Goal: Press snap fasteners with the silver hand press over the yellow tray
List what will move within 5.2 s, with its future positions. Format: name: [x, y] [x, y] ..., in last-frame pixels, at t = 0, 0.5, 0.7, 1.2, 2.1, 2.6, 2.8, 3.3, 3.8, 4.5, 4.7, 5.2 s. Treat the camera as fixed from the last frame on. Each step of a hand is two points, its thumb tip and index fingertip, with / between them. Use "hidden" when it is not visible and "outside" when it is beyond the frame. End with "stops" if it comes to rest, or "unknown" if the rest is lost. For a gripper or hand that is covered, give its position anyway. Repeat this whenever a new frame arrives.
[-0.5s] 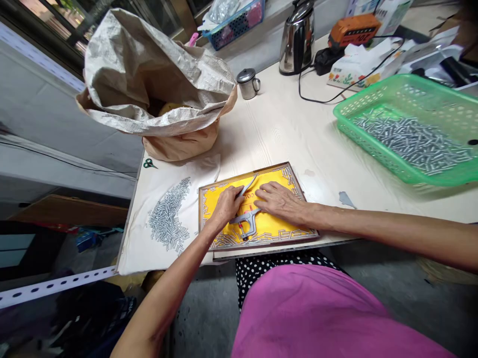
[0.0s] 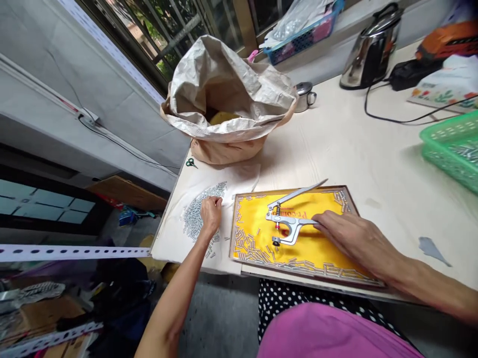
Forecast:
silver hand press: [290, 221] [296, 229] [296, 227] [294, 224] [294, 224] [294, 226] [294, 225] [304, 226] [289, 231] [292, 228] [293, 230] [296, 229]
left hand: [220, 200]/[222, 200] [229, 200]/[234, 203] [233, 198]/[235, 199] [288, 231]/[282, 237] [289, 236]/[281, 242] [286, 236]/[282, 240] [284, 236]/[281, 241] [307, 227]/[308, 206] [296, 228]/[293, 213] [223, 192]/[223, 194] [226, 187]/[225, 189] [230, 188]/[231, 188]
right hand: [322, 228]/[317, 230] [328, 235]/[319, 237] [329, 232]/[319, 234] [320, 225]/[318, 229] [321, 225]/[318, 230] [312, 231]/[307, 202] [311, 230]/[309, 203] [312, 225]/[308, 208] [299, 230]/[297, 212] [322, 237]/[322, 244] [325, 240]/[321, 245] [328, 235]/[325, 241]

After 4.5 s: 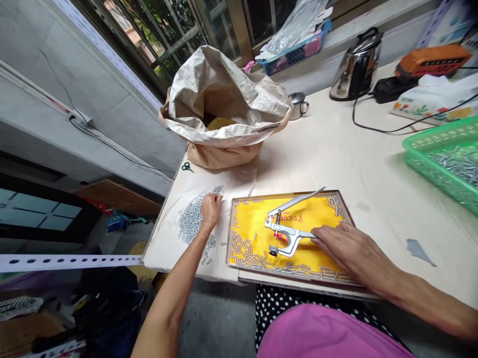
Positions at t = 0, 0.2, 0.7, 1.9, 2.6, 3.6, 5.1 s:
silver hand press: [289, 232] [290, 234] [293, 233] [289, 232] [290, 233] [297, 226] [295, 236]
left hand: [220, 196]/[220, 199] [222, 191]/[221, 193] [227, 193]/[228, 192] [279, 240]/[279, 246] [284, 241]/[278, 246] [304, 231]/[300, 224] [220, 202]/[221, 206]
right hand: [318, 241]/[318, 248] [321, 244]/[317, 249] [323, 238]/[321, 244] [310, 235]/[310, 231] [310, 240]/[300, 207] [309, 225]/[308, 226] [323, 243]/[323, 248]

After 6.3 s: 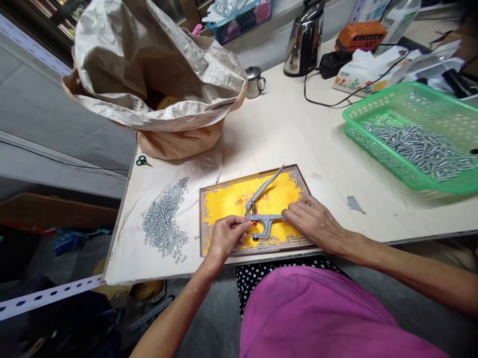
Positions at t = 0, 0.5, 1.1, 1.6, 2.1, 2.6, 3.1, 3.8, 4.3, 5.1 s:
silver hand press: [263, 218] [263, 219] [264, 219] [263, 219] [263, 216] [257, 210] [247, 222] [267, 206] [260, 218] [258, 210]
left hand: [253, 224]/[249, 224] [257, 228]/[255, 232] [258, 230]/[255, 235] [260, 230]/[255, 236] [265, 217]/[263, 199] [261, 211]/[256, 203] [248, 188]/[252, 190] [193, 206]/[195, 208] [195, 211]/[199, 210] [196, 219]/[197, 218]
right hand: [287, 216]/[287, 221] [288, 216]/[287, 221] [286, 216]/[287, 220] [278, 219]/[271, 196] [271, 209]/[258, 194] [263, 209]/[260, 196] [269, 211]/[267, 217] [291, 216]/[286, 214] [283, 226]/[279, 222] [283, 208]/[284, 212]

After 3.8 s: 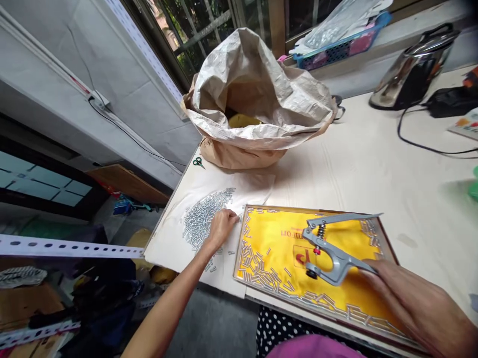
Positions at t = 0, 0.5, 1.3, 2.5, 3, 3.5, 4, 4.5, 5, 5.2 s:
silver hand press: [332, 254] [320, 266] [315, 253] [312, 252] [312, 252] [315, 255] [313, 258] [315, 259] [320, 251] [315, 248]
left hand: [236, 217]/[237, 220] [237, 223]/[239, 223] [239, 232]/[239, 231] [301, 262]/[300, 265] [299, 262]/[300, 268] [302, 266]/[299, 271] [299, 265]/[298, 269] [321, 269]/[314, 240] [321, 258]/[317, 247] [320, 258]/[315, 246]
right hand: [372, 284]/[360, 276] [359, 293]/[349, 283] [355, 265]/[353, 270] [347, 262]/[341, 263] [347, 262]/[339, 262] [332, 263]/[322, 228] [329, 263]/[317, 222] [328, 262]/[319, 230] [340, 251]/[333, 252] [337, 253]/[332, 252]

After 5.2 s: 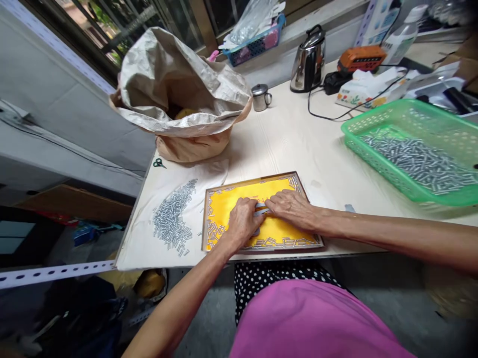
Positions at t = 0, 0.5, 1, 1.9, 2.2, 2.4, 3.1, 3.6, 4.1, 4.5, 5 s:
silver hand press: [259, 209] [251, 222] [251, 223] [253, 210] [253, 210] [253, 211] [252, 213] [254, 215] [261, 216] [261, 208] [247, 212]
left hand: [262, 215]/[259, 208] [199, 204]/[204, 208] [200, 211]/[203, 211] [244, 217]/[245, 219] [245, 218]/[246, 221] [246, 219]/[245, 224] [247, 223]/[241, 233] [246, 224]/[241, 234] [265, 215]/[262, 196] [264, 209]/[260, 203] [245, 187]/[248, 182]
right hand: [273, 208]/[271, 208] [271, 216]/[259, 216] [268, 218]/[262, 218] [270, 211]/[265, 211] [270, 211]/[267, 212] [270, 211]/[267, 214] [269, 213]/[266, 214] [268, 217]/[260, 192] [267, 211]/[259, 195] [266, 207]/[271, 203] [266, 209]/[268, 212]

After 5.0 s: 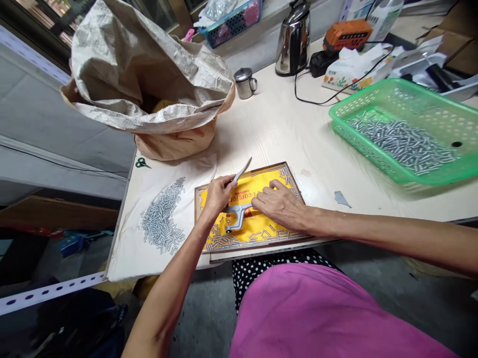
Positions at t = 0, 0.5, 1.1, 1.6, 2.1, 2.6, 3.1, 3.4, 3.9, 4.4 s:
silver hand press: [238, 209] [250, 199] [248, 207] [247, 211] [247, 213] [248, 215] [249, 215] [252, 212] [254, 208] [240, 217]
left hand: [235, 182]/[238, 177] [184, 194]/[187, 193] [183, 189]/[184, 190] [234, 216]/[231, 219] [244, 225]/[241, 230] [248, 226]/[241, 230] [244, 226]/[239, 233] [256, 215]/[250, 194] [257, 207]/[253, 197] [226, 185]/[228, 180]
right hand: [258, 204]/[260, 207] [275, 203]/[277, 207] [272, 209]/[271, 212] [271, 205]/[270, 210] [269, 208]/[268, 213] [266, 215]/[257, 195] [265, 213]/[260, 190] [260, 210]/[258, 197] [259, 203]/[258, 198] [263, 210]/[262, 216]

